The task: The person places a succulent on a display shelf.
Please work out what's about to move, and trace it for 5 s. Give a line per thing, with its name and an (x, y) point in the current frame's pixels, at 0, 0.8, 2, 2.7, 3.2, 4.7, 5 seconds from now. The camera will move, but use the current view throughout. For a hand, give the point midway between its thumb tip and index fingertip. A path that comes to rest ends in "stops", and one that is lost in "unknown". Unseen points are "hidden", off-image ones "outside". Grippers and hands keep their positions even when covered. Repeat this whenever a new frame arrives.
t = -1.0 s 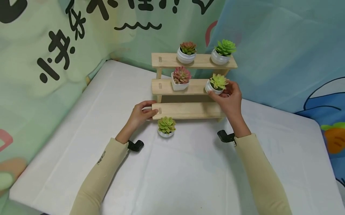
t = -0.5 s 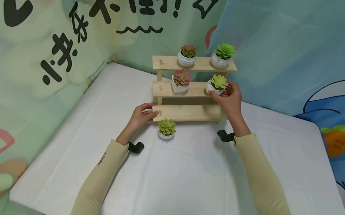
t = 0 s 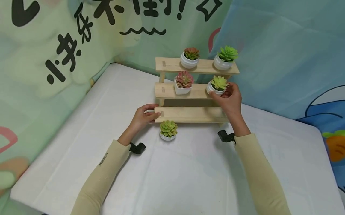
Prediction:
right hand: (226, 89) (227, 89) (228, 102) (215, 115) (198, 123) (181, 130) (182, 131)

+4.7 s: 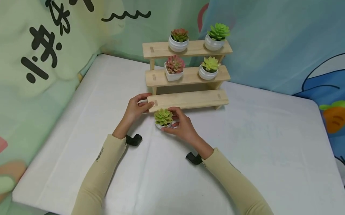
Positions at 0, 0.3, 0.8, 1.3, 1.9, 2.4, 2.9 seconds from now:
olive-green rosette succulent in shallow white pot: (163, 119) (164, 119) (169, 118) (182, 107) (193, 100) (194, 98) (194, 97)
right hand: (177, 118) (178, 119) (182, 118) (195, 108) (204, 101) (204, 100) (204, 98)

